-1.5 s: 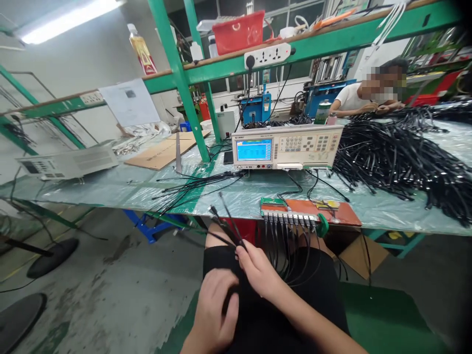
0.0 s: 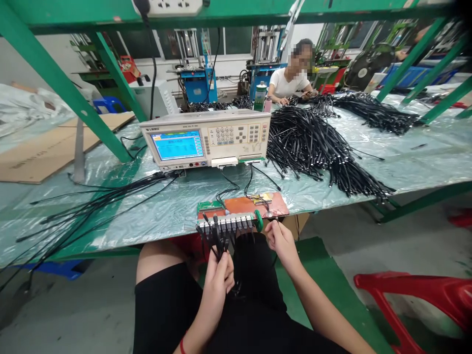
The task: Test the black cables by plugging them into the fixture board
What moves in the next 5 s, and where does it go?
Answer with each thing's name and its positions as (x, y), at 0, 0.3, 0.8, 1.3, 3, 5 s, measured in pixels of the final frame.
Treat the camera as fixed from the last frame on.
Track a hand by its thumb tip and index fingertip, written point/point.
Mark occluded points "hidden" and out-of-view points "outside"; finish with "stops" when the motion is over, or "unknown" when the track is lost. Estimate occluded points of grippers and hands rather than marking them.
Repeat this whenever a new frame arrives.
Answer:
left hand: (227, 252)/(227, 250) (230, 251)/(228, 250) (235, 251)/(230, 251) (236, 256)/(232, 256) (239, 251)/(243, 254) (239, 256)/(244, 253)

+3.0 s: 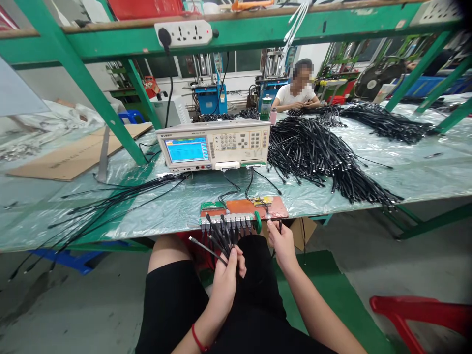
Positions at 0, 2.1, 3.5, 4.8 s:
bunch of black cables: (230, 246) (226, 256) (233, 255) (235, 261)
left hand: (236, 247)/(241, 252) (236, 251)/(242, 251) (240, 255)/(251, 252) unknown

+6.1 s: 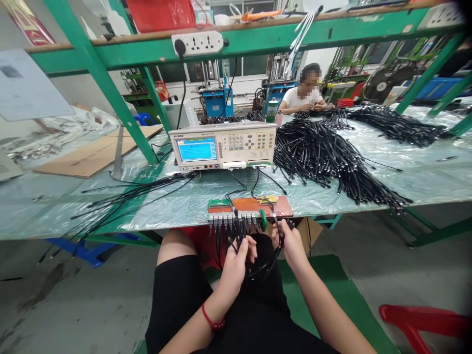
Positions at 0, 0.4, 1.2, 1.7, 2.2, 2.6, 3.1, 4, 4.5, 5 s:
left hand: (247, 236)/(253, 243) (242, 237)/(247, 246) (251, 246)/(259, 256) (236, 241)/(246, 246) (242, 241)/(249, 239) (242, 241)/(254, 249) (243, 241)/(248, 250) (245, 241)/(251, 249) stops
right hand: (281, 218)/(273, 226) (275, 219)/(270, 225) (260, 231)/(260, 233) (277, 221)/(273, 230) (276, 219)/(272, 228) (275, 218)/(272, 227) (278, 220)/(273, 229) (274, 217)/(271, 226) (277, 224)/(274, 231) (277, 224)/(275, 221)

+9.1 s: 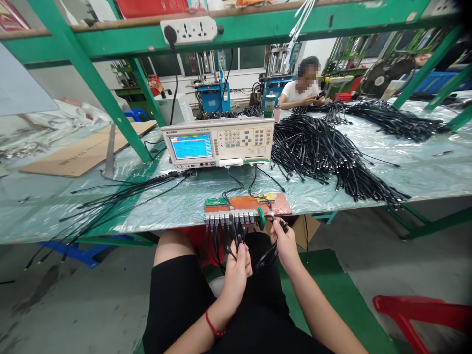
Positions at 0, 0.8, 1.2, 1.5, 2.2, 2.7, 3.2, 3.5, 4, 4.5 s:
left hand: (244, 243)/(246, 250) (244, 243)/(247, 250) (246, 243)/(248, 250) (249, 247)/(252, 253) (243, 243)/(250, 246) (244, 242)/(251, 245) (247, 242)/(253, 245) (251, 238)/(256, 243) (257, 231)/(263, 237) (261, 233)/(258, 240)
right hand: (274, 218)/(274, 227) (273, 218)/(274, 229) (274, 223)/(272, 232) (260, 234)/(262, 243) (273, 222)/(277, 231) (273, 221)/(279, 229) (272, 220)/(279, 229) (276, 217)/(275, 225) (292, 225)/(285, 231) (274, 214)/(270, 222)

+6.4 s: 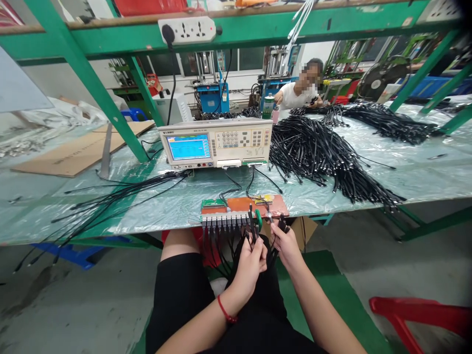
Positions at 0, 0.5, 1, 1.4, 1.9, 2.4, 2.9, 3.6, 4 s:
left hand: (263, 236)/(260, 243) (263, 237)/(259, 244) (263, 237)/(259, 244) (260, 236)/(265, 246) (261, 241)/(270, 250) (254, 238)/(264, 245) (258, 237)/(266, 245) (257, 238)/(267, 245) (258, 240)/(266, 250)
right hand: (271, 223)/(269, 224) (270, 222)/(269, 224) (271, 220)/(270, 224) (273, 225)/(275, 238) (263, 236)/(264, 238) (271, 224)/(268, 231) (271, 223)/(270, 232) stops

